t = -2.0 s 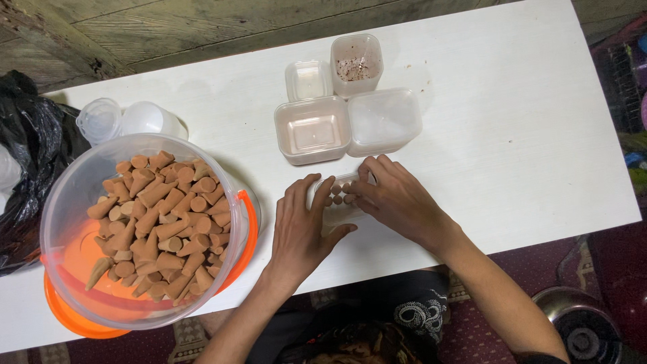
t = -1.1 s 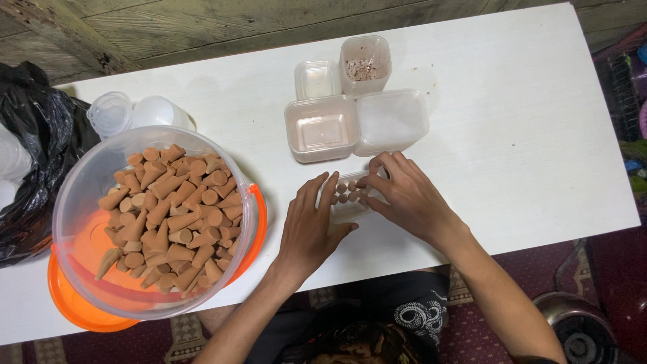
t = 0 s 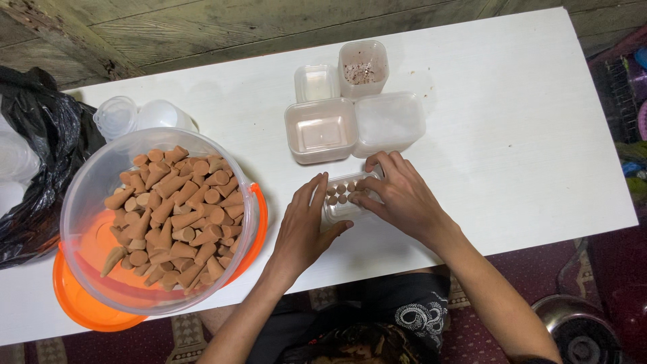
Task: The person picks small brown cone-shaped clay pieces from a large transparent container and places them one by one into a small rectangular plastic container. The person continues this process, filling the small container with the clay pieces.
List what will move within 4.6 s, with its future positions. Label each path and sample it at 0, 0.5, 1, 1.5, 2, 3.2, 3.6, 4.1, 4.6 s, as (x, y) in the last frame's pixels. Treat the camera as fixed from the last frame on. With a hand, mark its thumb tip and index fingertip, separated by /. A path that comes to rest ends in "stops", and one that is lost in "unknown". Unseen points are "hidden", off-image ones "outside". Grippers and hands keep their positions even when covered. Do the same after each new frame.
right hand: (357, 199)/(362, 188) (355, 195)/(362, 193) (355, 196)/(358, 193) (369, 197)/(365, 188) (352, 203)/(358, 197) (366, 195)/(365, 189) (368, 196)/(370, 191) (367, 202)/(371, 187) (361, 181)/(371, 180)

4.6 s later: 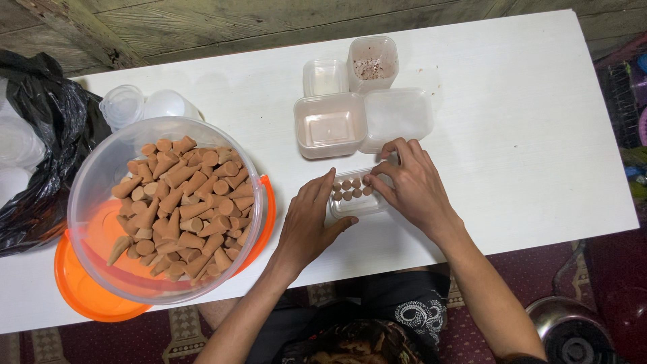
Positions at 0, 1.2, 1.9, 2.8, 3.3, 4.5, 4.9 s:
small brown clay cone: hidden hidden hidden hidden hidden (169, 185) (217, 165)
left hand: (356, 219)/(332, 170) outside/(292, 296) (84, 174)/(82, 153) (121, 184)/(145, 148) (112, 189)/(106, 176) (96, 196)/(83, 188) (104, 194)/(85, 152)
right hand: (368, 177)/(377, 177) (371, 173)/(378, 163) (143, 170)/(127, 159) (172, 166)/(146, 174) (163, 180)/(144, 189) (196, 197)/(189, 178) (223, 169)/(205, 165)

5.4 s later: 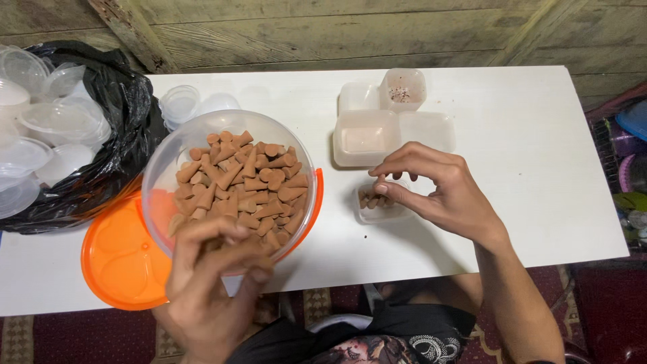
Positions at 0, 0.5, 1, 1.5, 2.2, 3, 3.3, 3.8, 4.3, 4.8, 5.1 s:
small brown clay cone: (292, 198) (376, 238) (380, 215) hidden hidden (369, 215) (369, 215) (369, 215) (369, 215) hidden hidden
small brown clay cone: (380, 183) (398, 206) (393, 205) (382, 202) (377, 208) (377, 211) (378, 212) (378, 212) (378, 212) hidden hidden
left hand: (262, 254)/(260, 249) (378, 242)/(380, 236) (379, 215)/(380, 206) (374, 210)/(380, 209) (367, 212)/(371, 211) (379, 225)/(364, 186) (378, 224)/(361, 183) (375, 229)/(359, 185) (366, 303)/(361, 278) (204, 234)/(191, 221) (157, 189)/(167, 187)
right hand: (378, 189)/(372, 176) (414, 205)/(407, 196) (405, 207)/(399, 201) (391, 207)/(387, 206) (385, 210)/(382, 212) (384, 215)/(380, 214) (390, 213)/(387, 211) (402, 201)/(398, 198) (392, 197)/(389, 190) (295, 205)/(288, 196) (246, 211)/(247, 200)

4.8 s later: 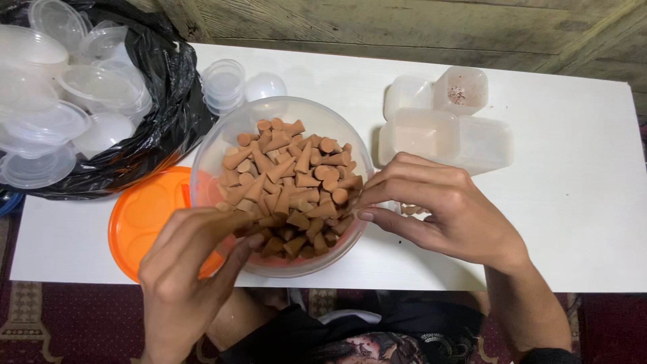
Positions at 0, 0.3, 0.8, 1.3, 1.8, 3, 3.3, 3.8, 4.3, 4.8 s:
small brown clay cone: hidden hidden hidden (315, 171) (333, 171) (358, 176) (363, 180) (375, 183) (393, 184) (449, 197)
small brown clay cone: hidden hidden hidden hidden hidden hidden hidden hidden (239, 167) (361, 209)
left hand: (258, 236)/(246, 220) (208, 179)/(218, 178) (225, 169)/(240, 166) (232, 170)/(241, 173) (246, 167)/(237, 177) (219, 171)/(224, 176) (239, 176)/(232, 168) (223, 176)/(230, 157) (220, 180)/(209, 178) (370, 219)/(364, 203)
right hand: (365, 217)/(357, 206) (302, 214)/(302, 201) (303, 212)/(305, 200) (343, 178)/(312, 159) (348, 177)/(326, 161) (369, 184)/(353, 168) (374, 187)/(358, 171) (381, 194)/(372, 173) (401, 192)/(381, 175) (453, 205)/(448, 189)

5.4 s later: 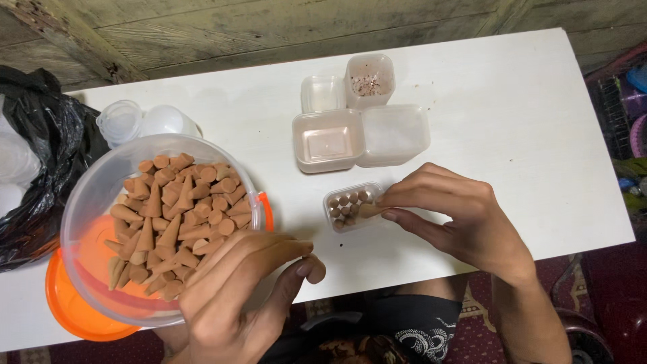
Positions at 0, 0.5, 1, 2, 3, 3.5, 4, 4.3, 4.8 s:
small brown clay cone: (370, 210) (387, 206) (386, 205) hidden (367, 212) (373, 219) (377, 220) stops
small brown clay cone: (314, 269) (354, 238) (371, 222) hidden (365, 223) stops
left hand: (307, 257)/(307, 249) (347, 239)/(347, 236) (368, 223)/(369, 220) (359, 216)/(362, 218) (359, 237)/(328, 189) (357, 233)/(338, 192) stops
right hand: (383, 219)/(379, 206) (401, 212)/(397, 203) (397, 218)/(389, 209) (374, 214)/(370, 216) (380, 219)/(376, 215) (384, 224)/(377, 219) (387, 224)/(385, 215) (380, 225)/(389, 213) (380, 223)/(388, 223)

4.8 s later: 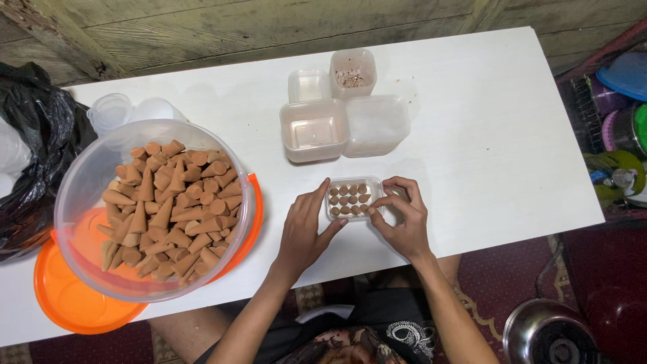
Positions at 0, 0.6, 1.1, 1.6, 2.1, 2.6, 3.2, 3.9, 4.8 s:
left hand: (346, 220)/(327, 179) (347, 219)/(327, 180) (347, 219)/(327, 180) (346, 222)/(326, 180) (346, 222)/(324, 180) (347, 222)/(327, 181) (348, 224)/(328, 181) (348, 226)/(326, 181) (345, 202)/(346, 199)
right hand: (368, 207)/(375, 207) (370, 207)/(373, 206) (373, 208)/(372, 205) (382, 206)/(381, 195) (382, 207)/(377, 200) (369, 214)/(370, 209) (374, 208)/(375, 207) (375, 212)/(374, 207) (361, 204)/(362, 202)

